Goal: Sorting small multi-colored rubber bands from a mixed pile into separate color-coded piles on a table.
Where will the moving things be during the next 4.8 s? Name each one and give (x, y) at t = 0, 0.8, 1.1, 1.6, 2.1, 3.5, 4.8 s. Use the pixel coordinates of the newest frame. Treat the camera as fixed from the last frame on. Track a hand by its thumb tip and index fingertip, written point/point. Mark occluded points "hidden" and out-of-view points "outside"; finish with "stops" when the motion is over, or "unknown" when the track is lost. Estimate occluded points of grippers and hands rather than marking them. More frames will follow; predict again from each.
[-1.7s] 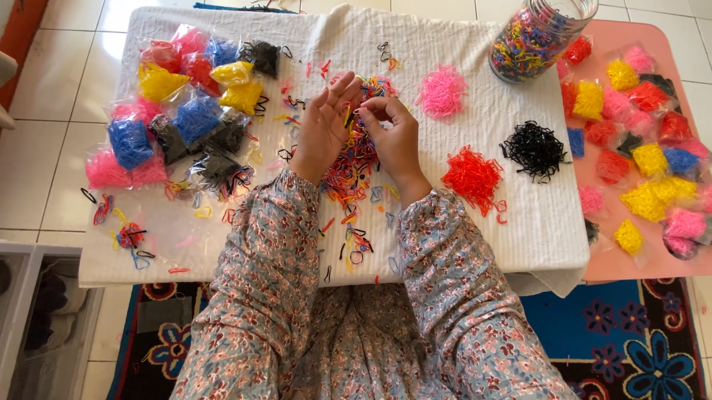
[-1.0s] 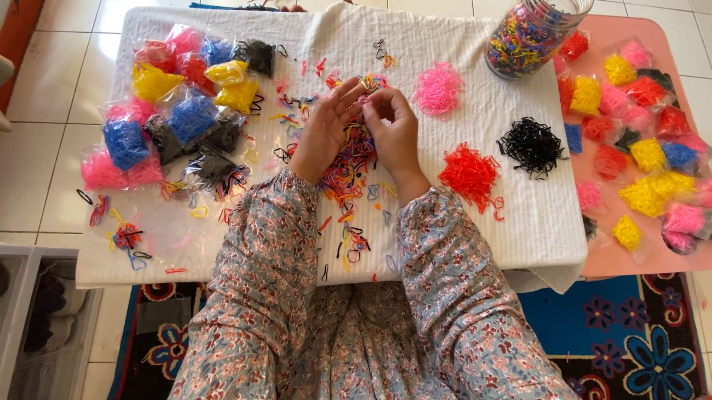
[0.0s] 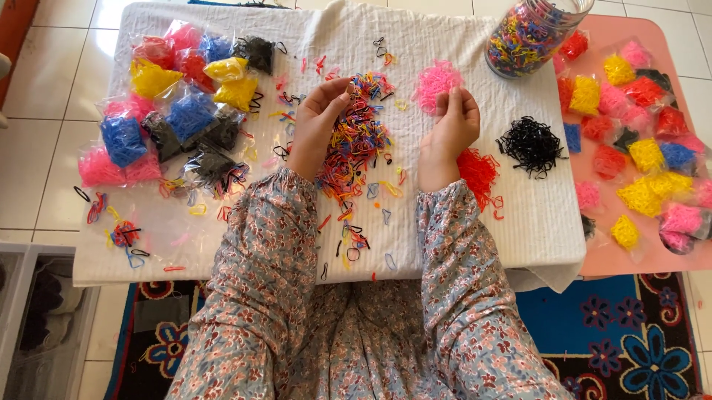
pile of mixed-color rubber bands: (356, 142) (358, 139) (357, 140) (352, 160) stops
left hand: (348, 96)/(347, 79) (363, 127)/(358, 91) (359, 115)/(343, 82) (355, 108)/(351, 84) (361, 109)/(363, 89) (355, 103)/(358, 101) (359, 102)/(356, 101)
right hand: (455, 89)/(460, 92) (384, 98)/(379, 84) (374, 109)/(372, 83) (374, 107)/(372, 83) (368, 101)/(372, 92) (381, 105)/(369, 90) (371, 101)/(365, 95)

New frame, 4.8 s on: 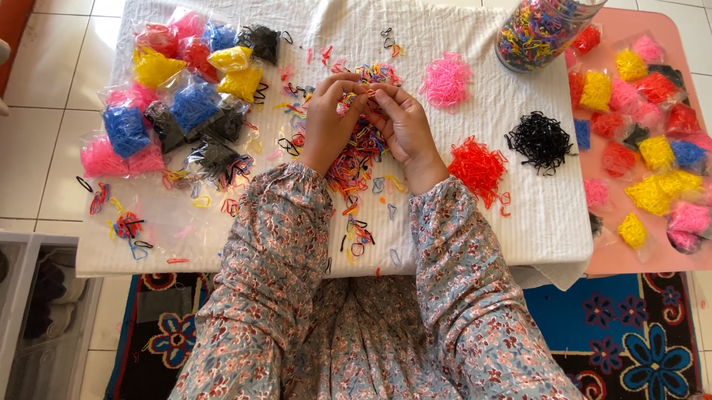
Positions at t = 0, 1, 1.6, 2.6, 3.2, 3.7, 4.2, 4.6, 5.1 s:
pile of mixed-color rubber bands: (356, 153) (356, 153) (356, 153) (356, 153) (365, 138) (364, 137) (366, 134) (355, 133) (356, 132)
small tangle of pink rubber bands: (369, 94) (377, 96) (379, 84) (390, 79) (468, 80) hidden hidden hidden hidden
left hand: (366, 94)/(363, 93) (373, 107)/(374, 100) (375, 110)/(378, 96) (383, 108)/(382, 97) (369, 105)/(365, 89) (386, 143)/(389, 116) (367, 116)/(370, 108) (335, 84)/(341, 81) (337, 86)/(343, 80)
right hand: (378, 93)/(372, 87) (388, 103)/(381, 77) (388, 91)/(388, 75) (400, 83)/(406, 69) (470, 82)/(485, 69) (420, 79)/(421, 76) (395, 107)/(401, 103) (363, 116)/(354, 109) (391, 95)/(388, 81)

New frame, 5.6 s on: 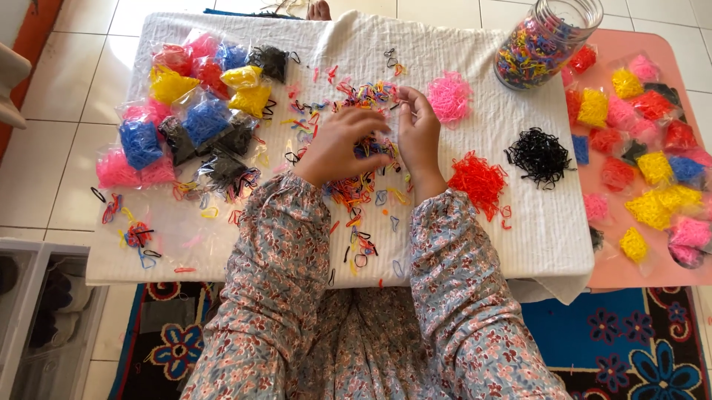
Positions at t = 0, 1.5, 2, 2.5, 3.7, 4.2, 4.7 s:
pile of mixed-color rubber bands: (360, 150) (362, 145) (354, 180) stops
left hand: (394, 160)/(393, 131) (340, 92)/(349, 115) (326, 97)/(340, 111) (325, 99)/(342, 108) (328, 94)/(348, 101) (330, 95)/(358, 93) (324, 90)/(363, 93)
right hand: (406, 107)/(401, 89) (388, 107)/(379, 98) (382, 109)/(374, 101) (352, 130)/(350, 117) (365, 120)/(364, 116) (374, 110)/(375, 106) (382, 105)/(377, 103)

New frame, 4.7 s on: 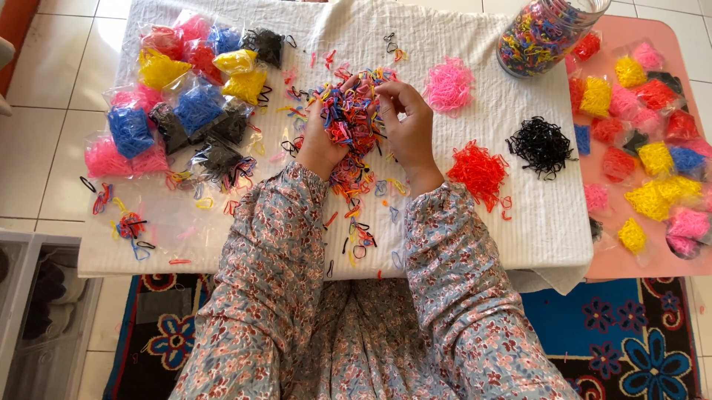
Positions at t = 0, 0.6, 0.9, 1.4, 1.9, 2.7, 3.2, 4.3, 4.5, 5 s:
small pink rubber band: hidden hidden (379, 93) (408, 86) (387, 94) (387, 92) (386, 93) hidden hidden hidden
left hand: (321, 76)/(361, 80) (333, 78)/(367, 87) (343, 82)/(368, 92) (347, 87)/(373, 84) (354, 90)/(378, 92) (358, 91)/(380, 98) (355, 89)/(379, 92) (347, 87)/(374, 87) (340, 83)/(372, 81) (320, 80)/(356, 72)
right hand: (380, 92)/(375, 90) (379, 94)/(381, 82) (379, 95)/(380, 90) (411, 82)/(409, 78) (384, 90)/(386, 84) (385, 90)/(386, 84) (387, 89)/(387, 83) (413, 84)/(407, 73) (366, 112)/(362, 100) (331, 144)/(333, 132)

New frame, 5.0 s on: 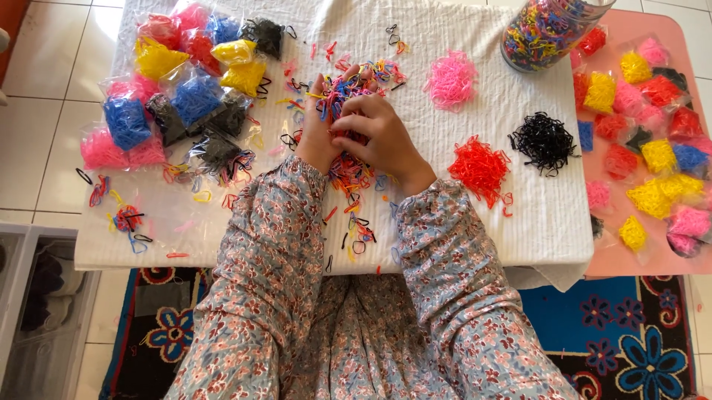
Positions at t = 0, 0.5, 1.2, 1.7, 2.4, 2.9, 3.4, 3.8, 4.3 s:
handful of mixed-color rubber bands: (343, 100) (348, 100) (337, 95) (345, 101) (359, 114) (360, 118) (355, 108) (349, 108) (358, 105)
small pink rubber band: hidden hidden (359, 107) (369, 85) (371, 87) (367, 92) (463, 72) hidden hidden
small pink rubber band: hidden hidden hidden hidden hidden hidden hidden (365, 103) (378, 89)
left hand: (322, 73)/(358, 65) (310, 68)/(353, 57) (297, 71)/(335, 50) (325, 69)/(345, 55) (356, 84)/(360, 80) (363, 87)/(365, 83) (331, 74)/(359, 68) (327, 76)/(358, 66) (338, 78)/(364, 67)
right hand: (332, 139)/(335, 126) (388, 87)/(388, 86) (363, 105)/(361, 92) (377, 90)/(377, 90) (380, 88)/(381, 81) (370, 93)/(372, 88) (461, 73)/(464, 68) (359, 105)/(361, 93) (376, 91)/(374, 83)

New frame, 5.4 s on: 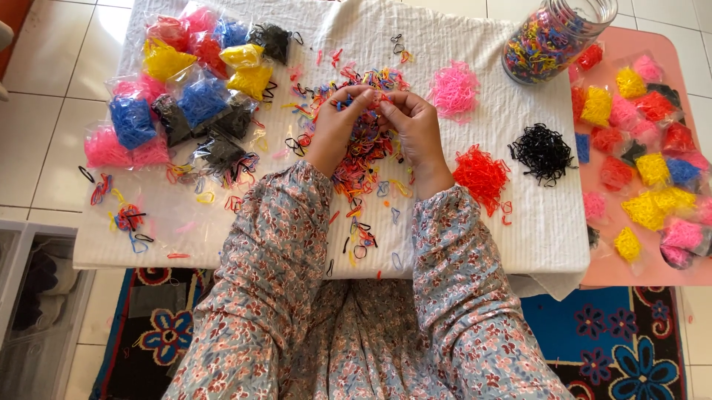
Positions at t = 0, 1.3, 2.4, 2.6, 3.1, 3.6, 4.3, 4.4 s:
handful of mixed-color rubber bands: (365, 124) (359, 109) (355, 107) (359, 106) hidden hidden hidden hidden
tangled blue and pink rubber bands: hidden hidden hidden (359, 113) (396, 88) (386, 93) (379, 91) (378, 89)
left hand: (371, 91)/(372, 87) (323, 77)/(364, 68) (353, 113)/(336, 76) (345, 87)/(371, 69) (363, 92)/(372, 77) (386, 106)/(380, 88) (370, 93)/(369, 87) (368, 92)/(369, 86)
right hand: (381, 101)/(383, 98) (425, 81)/(424, 77) (362, 111)/(364, 111) (358, 114)/(360, 113) (398, 91)/(404, 86) (389, 96)/(395, 86) (390, 96)/(387, 88) (393, 96)/(388, 84)

